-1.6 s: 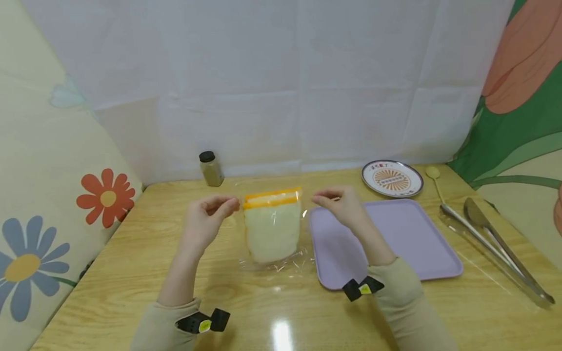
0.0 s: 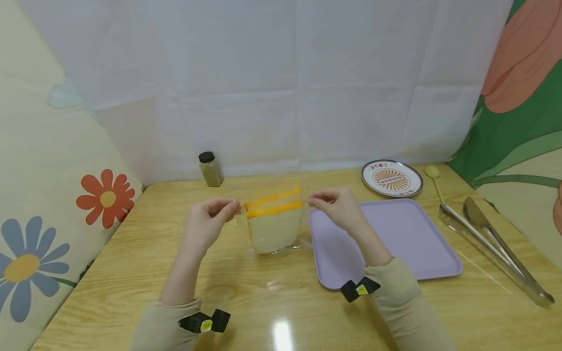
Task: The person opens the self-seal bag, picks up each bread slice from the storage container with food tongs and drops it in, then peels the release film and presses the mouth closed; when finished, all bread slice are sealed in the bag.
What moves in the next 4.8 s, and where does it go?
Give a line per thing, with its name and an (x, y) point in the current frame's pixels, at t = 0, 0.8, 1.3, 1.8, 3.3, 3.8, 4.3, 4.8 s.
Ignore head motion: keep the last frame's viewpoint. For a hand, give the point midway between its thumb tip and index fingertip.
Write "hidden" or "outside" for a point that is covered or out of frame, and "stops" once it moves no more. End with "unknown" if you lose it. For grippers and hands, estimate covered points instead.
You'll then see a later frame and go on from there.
left hand: (221, 200) (222, 199) (215, 189) (218, 190) (216, 194) stops
right hand: (292, 195) (295, 192) (301, 179) (294, 184) (293, 193) stops

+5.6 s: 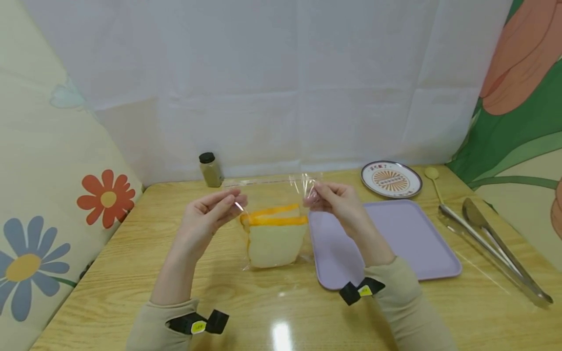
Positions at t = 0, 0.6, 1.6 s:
right hand: (292, 188) (252, 175) unknown

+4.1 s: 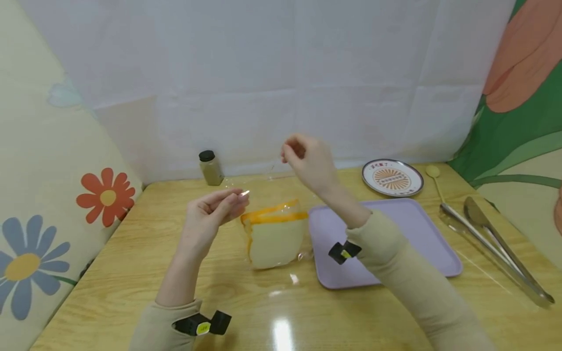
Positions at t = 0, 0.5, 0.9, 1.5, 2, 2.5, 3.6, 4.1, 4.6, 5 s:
thin clear release film strip: (267, 170) (319, 164) (345, 168) (369, 167) hidden hidden hidden (301, 311) stops
right hand: (265, 150) (327, 144) (369, 144) (406, 144) (337, 205) (240, 314) (254, 241) (298, 180) (287, 185) (287, 188)

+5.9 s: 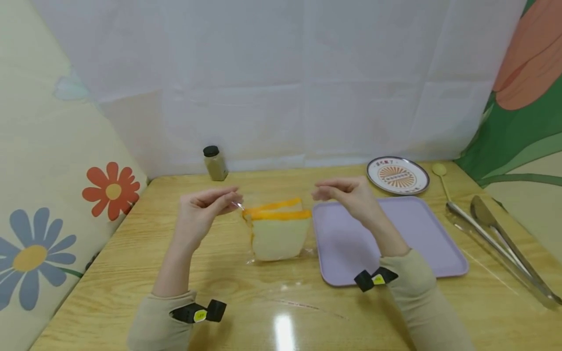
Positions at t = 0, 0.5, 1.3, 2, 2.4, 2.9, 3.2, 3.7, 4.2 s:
left hand: (221, 192) (220, 194) (220, 202) (220, 205) (219, 201) (223, 201) (221, 194) stops
right hand: (301, 185) (304, 186) (310, 194) (311, 195) (307, 193) (305, 195) (309, 190) (305, 190) (304, 192)

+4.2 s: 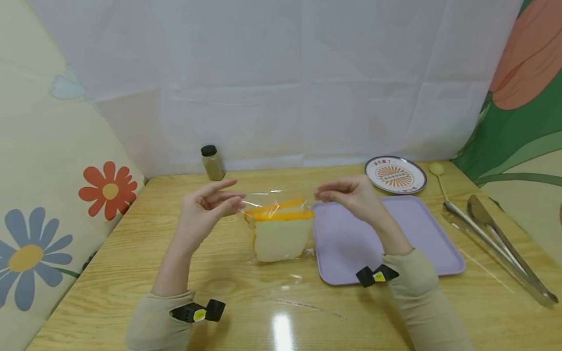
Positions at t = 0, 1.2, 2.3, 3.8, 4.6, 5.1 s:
clear self-seal bag with bread slices: (281, 228) (280, 228) (281, 229) (279, 231) (278, 228) (268, 246)
right hand: (302, 192) (305, 191) (260, 199) (281, 201) (298, 191) (288, 200)

